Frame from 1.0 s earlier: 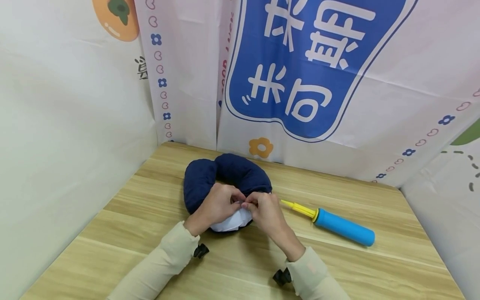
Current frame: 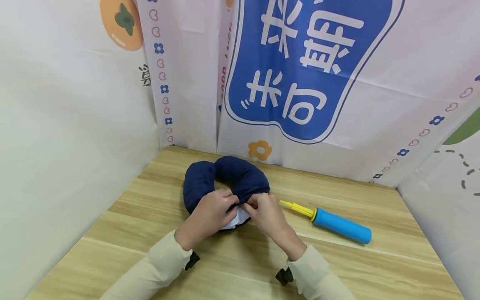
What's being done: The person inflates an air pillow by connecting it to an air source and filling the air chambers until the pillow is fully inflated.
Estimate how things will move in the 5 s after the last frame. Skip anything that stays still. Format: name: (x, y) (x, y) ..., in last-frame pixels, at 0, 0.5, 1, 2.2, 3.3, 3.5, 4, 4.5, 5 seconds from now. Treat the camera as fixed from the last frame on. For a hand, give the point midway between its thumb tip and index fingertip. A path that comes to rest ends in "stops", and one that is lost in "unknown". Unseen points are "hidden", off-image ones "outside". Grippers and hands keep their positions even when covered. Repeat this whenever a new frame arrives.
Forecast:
navy blue U-shaped inflatable neck pillow: (227, 190) (226, 193) (225, 193) (232, 186) (233, 183) (233, 183) stops
left hand: (231, 206) (233, 216) (226, 220) (196, 193) (222, 214) (223, 213) (225, 208) (218, 200) (213, 197)
right hand: (238, 209) (264, 203) (260, 195) (249, 214) (226, 214) (226, 213) (229, 208) (233, 201) (231, 203)

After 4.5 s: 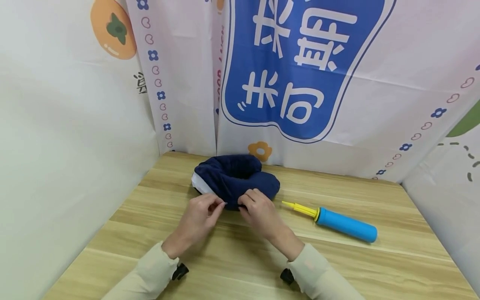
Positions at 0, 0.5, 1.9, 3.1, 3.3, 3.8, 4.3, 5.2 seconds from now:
left hand: (218, 205) (212, 202) (210, 202) (208, 201) (206, 199) (208, 198) (193, 193) (188, 204)
right hand: (232, 206) (230, 208) (231, 206) (239, 203) (238, 202) (238, 199) (247, 201) (252, 210)

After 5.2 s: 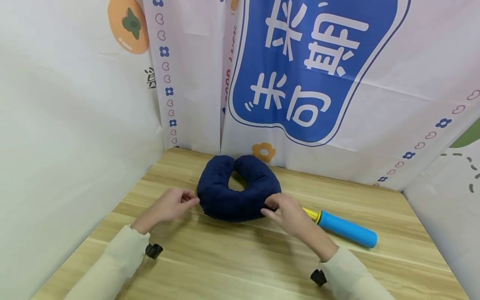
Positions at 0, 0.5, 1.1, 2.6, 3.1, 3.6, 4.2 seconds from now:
navy blue U-shaped inflatable neck pillow: (239, 191) (239, 191) (228, 197) (229, 202) (228, 197) (228, 201) (236, 194)
left hand: (192, 200) (196, 176) (187, 198) (175, 184) (181, 186) (177, 192) (192, 192)
right hand: (256, 209) (266, 209) (263, 195) (268, 210) (263, 202) (269, 204) (266, 208)

